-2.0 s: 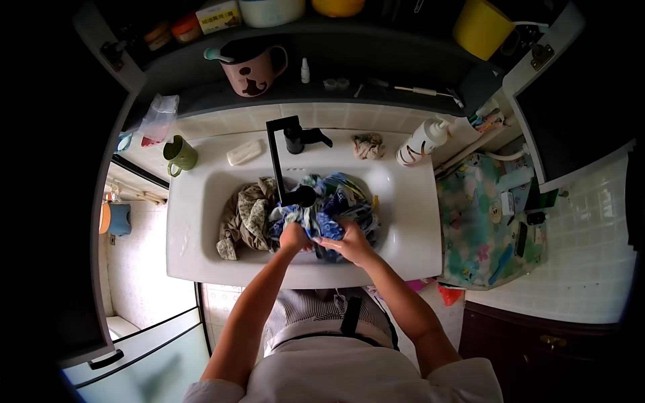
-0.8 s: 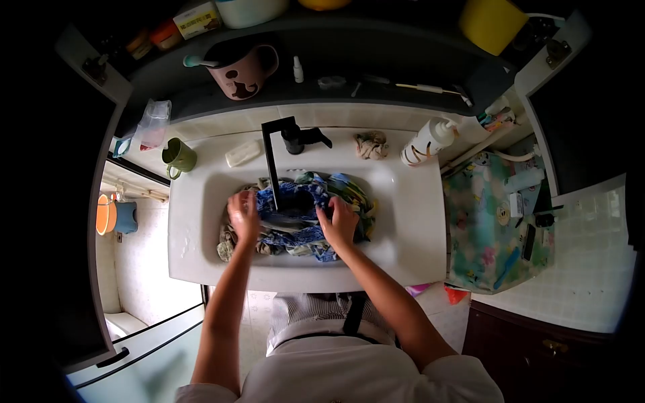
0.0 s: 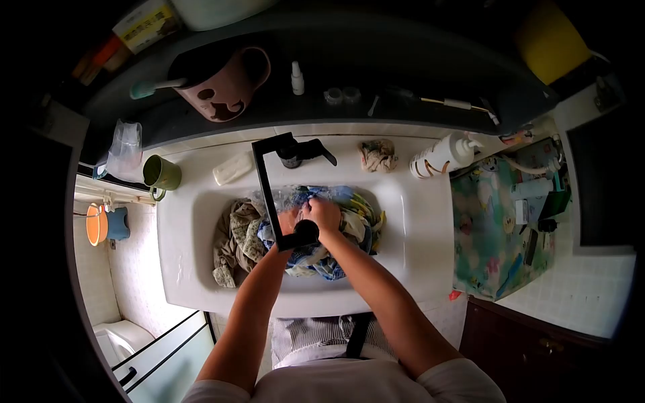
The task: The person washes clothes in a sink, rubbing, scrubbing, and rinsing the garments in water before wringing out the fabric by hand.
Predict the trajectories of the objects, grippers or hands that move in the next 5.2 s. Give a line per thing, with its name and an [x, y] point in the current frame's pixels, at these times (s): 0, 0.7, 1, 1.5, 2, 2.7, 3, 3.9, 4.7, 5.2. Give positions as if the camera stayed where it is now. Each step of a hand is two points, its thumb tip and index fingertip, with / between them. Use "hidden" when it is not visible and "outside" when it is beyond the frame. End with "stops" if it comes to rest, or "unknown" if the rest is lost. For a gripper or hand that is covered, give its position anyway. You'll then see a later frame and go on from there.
blue and white patterned garment: [310, 245] [300, 257] [318, 256] [317, 259] [316, 244] [325, 243] [325, 241] [316, 251] [307, 244] [306, 258]
left hand: [306, 214]/[300, 212] [274, 263]/[265, 250] [307, 241]/[300, 238] [306, 249]/[304, 246] [299, 205]/[293, 211] [309, 263]/[286, 237] [318, 272]/[303, 245] [292, 234]/[288, 227] [292, 209]/[283, 209] [303, 282]/[289, 261]
right hand: [304, 204]/[313, 208] [310, 263]/[307, 260] [331, 301]/[325, 291] [315, 255]/[321, 257] [305, 212]/[310, 210] [341, 258]/[356, 252] [320, 250]/[327, 242] [306, 213]/[312, 213] [297, 200]/[306, 202] [287, 230]/[290, 222]

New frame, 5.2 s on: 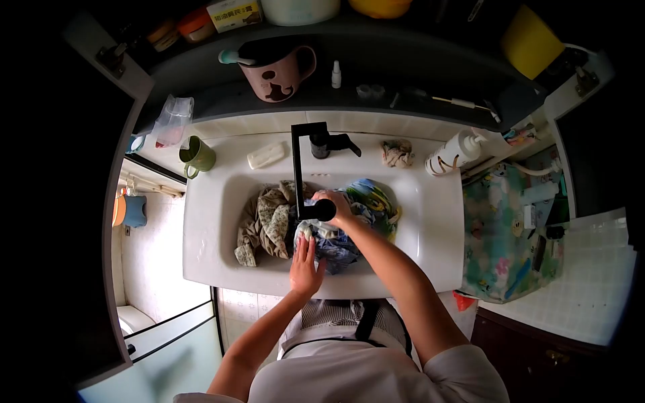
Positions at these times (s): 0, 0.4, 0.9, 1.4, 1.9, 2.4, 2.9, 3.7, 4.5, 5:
blue and white patterned garment: [328, 238] [327, 243] [334, 237] [334, 229] [335, 234] [339, 234] [331, 233] [331, 241] [328, 223] [330, 231]
left hand: [323, 261]/[311, 239] [305, 242]/[307, 236] [330, 229]/[328, 221] [329, 215]/[325, 205] [325, 196]/[321, 195] [332, 258]/[306, 216] [318, 263]/[303, 222] [321, 219]/[320, 219] [326, 191]/[318, 194] [320, 226]/[315, 216]
right hand: [312, 210]/[315, 203] [339, 264]/[330, 252] [336, 222]/[338, 218] [336, 211]/[336, 204] [335, 195]/[339, 192] [355, 227]/[355, 225] [310, 244]/[322, 232] [324, 199]/[332, 194] [327, 199]/[332, 195] [303, 199]/[317, 189]

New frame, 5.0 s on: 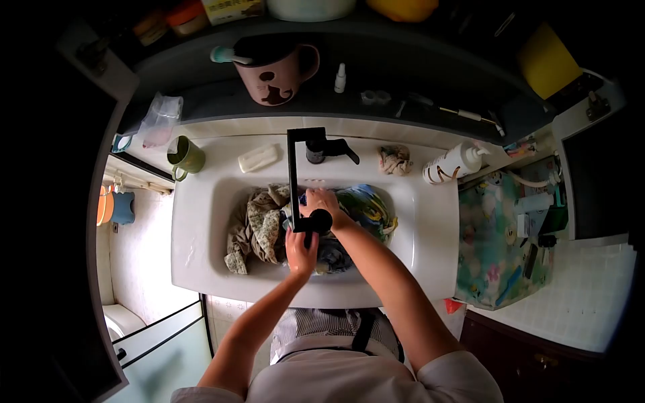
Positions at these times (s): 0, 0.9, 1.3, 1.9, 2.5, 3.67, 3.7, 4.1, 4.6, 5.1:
blue and white patterned garment: [324, 240] [348, 255] [341, 250] [335, 230] [340, 237] [328, 240] [328, 239] [323, 238] [321, 229] [323, 234]
left hand: [314, 235]/[309, 225] [341, 239]/[337, 235] [320, 251]/[321, 242] [308, 196]/[312, 208] [327, 237]/[311, 216] [316, 226]/[308, 212] [316, 227]/[307, 212] [310, 232]/[309, 218] [312, 219]/[303, 202] [312, 221]/[302, 204]
right hand: [296, 205]/[311, 195] [369, 228]/[368, 230] [330, 257]/[335, 246] [315, 206]/[319, 203] [360, 235]/[371, 233] [317, 259]/[309, 250] [322, 253]/[314, 249] [315, 234]/[322, 232] [310, 216]/[314, 213] [351, 232]/[349, 229]

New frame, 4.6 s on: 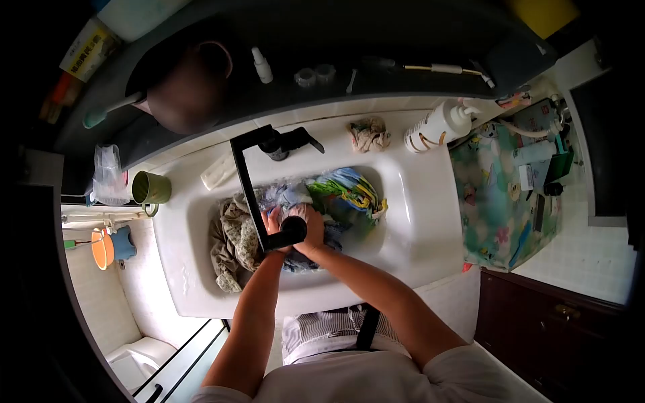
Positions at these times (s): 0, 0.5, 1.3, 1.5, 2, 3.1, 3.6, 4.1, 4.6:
blue and white patterned garment: [302, 230] [307, 234] [308, 233] [309, 232] [307, 233] [300, 231] [302, 240] [313, 267] [312, 265]
left hand: [291, 221]/[277, 205] [291, 224]/[276, 207] [288, 224]/[276, 208] [285, 225]/[278, 209] [283, 227]/[280, 213] [296, 213]/[291, 199] [302, 246]/[287, 228] [292, 248]/[281, 236] [311, 249]/[304, 239]
right hand: [285, 221]/[289, 215] [337, 224]/[335, 219] [335, 233]/[338, 225] [354, 223]/[353, 227] [367, 241]/[368, 237] [298, 212]/[301, 200] [271, 211]/[292, 205] [320, 286]/[332, 285] [305, 248]/[311, 249]

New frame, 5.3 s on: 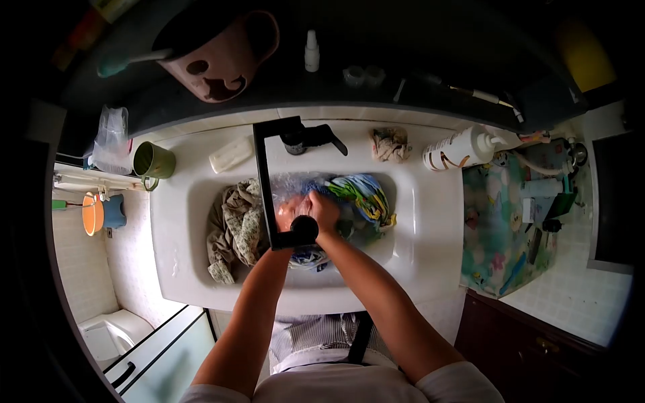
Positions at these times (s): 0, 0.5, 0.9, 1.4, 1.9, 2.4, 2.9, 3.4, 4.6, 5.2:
blue and white patterned garment: [305, 224] [313, 242] [305, 262] [324, 263] [318, 234] [316, 232] [321, 232] [319, 242] [308, 225] [306, 248]
left hand: [304, 206]/[301, 204] [302, 239]/[297, 227] [288, 275]/[289, 273] [325, 236]/[322, 230] [309, 225]/[302, 212] [306, 201]/[301, 197] [312, 251]/[283, 224] [297, 244]/[299, 227] [289, 199]/[281, 192] [279, 249]/[280, 239]
right hand: [304, 200]/[310, 200] [288, 205]/[306, 194] [302, 243]/[305, 243] [335, 254]/[345, 258] [324, 222]/[329, 220] [320, 202]/[327, 208] [328, 245]/[331, 249] [294, 252]/[304, 254] [308, 205]/[312, 201] [286, 207]/[303, 202]

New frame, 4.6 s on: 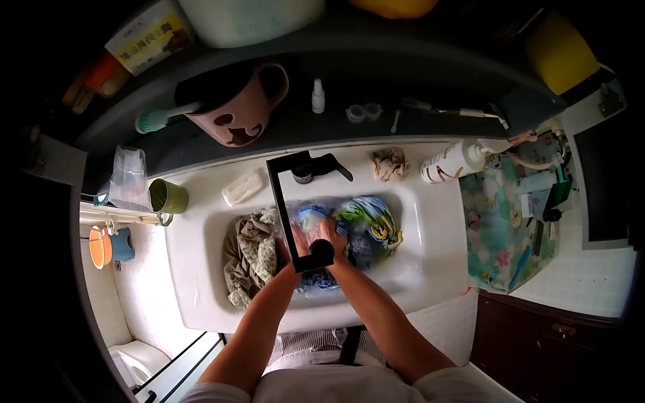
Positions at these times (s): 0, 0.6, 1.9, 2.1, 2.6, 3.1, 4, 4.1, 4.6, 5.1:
blue and white patterned garment: [321, 247] [322, 268] [324, 264] [322, 254] [326, 259] [336, 257] [334, 260] [327, 266] [329, 255] [325, 257]
left hand: [301, 224]/[293, 218] [297, 271]/[297, 262] [325, 260]/[321, 244] [328, 241]/[323, 232] [317, 247]/[313, 226] [336, 271]/[309, 250] [324, 244]/[325, 226] [322, 247]/[321, 229] [326, 253]/[322, 237] [319, 231]/[316, 220]
right hand: [318, 227]/[322, 224] [299, 232]/[314, 226] [329, 252]/[334, 253] [330, 234]/[333, 235] [357, 240]/[371, 241] [350, 267]/[350, 266] [311, 297]/[312, 291] [331, 246]/[338, 249] [327, 245]/[333, 241] [325, 224]/[331, 231]

